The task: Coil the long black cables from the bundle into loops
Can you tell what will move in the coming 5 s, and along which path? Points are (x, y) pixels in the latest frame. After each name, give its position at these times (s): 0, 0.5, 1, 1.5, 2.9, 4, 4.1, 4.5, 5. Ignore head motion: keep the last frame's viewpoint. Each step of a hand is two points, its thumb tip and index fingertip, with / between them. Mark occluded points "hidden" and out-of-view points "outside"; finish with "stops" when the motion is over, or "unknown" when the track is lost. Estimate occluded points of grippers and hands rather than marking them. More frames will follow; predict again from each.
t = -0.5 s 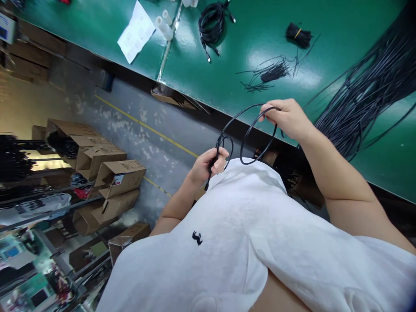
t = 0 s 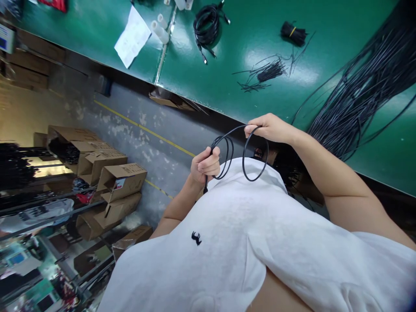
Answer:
long black cable with plugs: (233, 151) (225, 154) (227, 154) (201, 147) (235, 156) (208, 155) (205, 152) (228, 151) (238, 162)
left hand: (207, 145)/(211, 154) (229, 142)/(235, 148) (212, 145)/(222, 147) (206, 136)/(210, 128) (230, 154)/(232, 166) (178, 142)/(193, 131) (181, 142)/(190, 128) (238, 159)/(242, 159) (231, 158)/(232, 169)
right hand: (244, 130)/(247, 139) (240, 124)/(238, 120) (251, 123)/(246, 120) (277, 158)/(282, 162) (291, 126)/(292, 130) (285, 139)/(283, 146) (282, 149)/(281, 154) (242, 157)/(249, 156) (242, 151)/(243, 154)

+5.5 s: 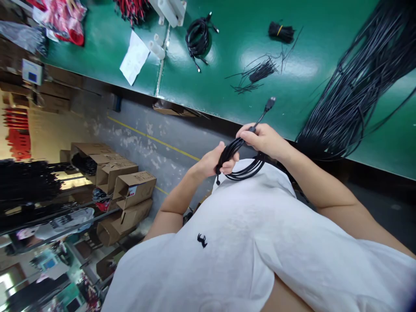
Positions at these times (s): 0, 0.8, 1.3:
long black cable with plugs: (239, 158) (231, 136) (227, 147)
left hand: (231, 141)/(236, 158) (226, 127)/(225, 139) (217, 142)/(223, 150)
right hand: (237, 136)/(238, 140) (246, 120)/(247, 126) (272, 84)/(271, 86)

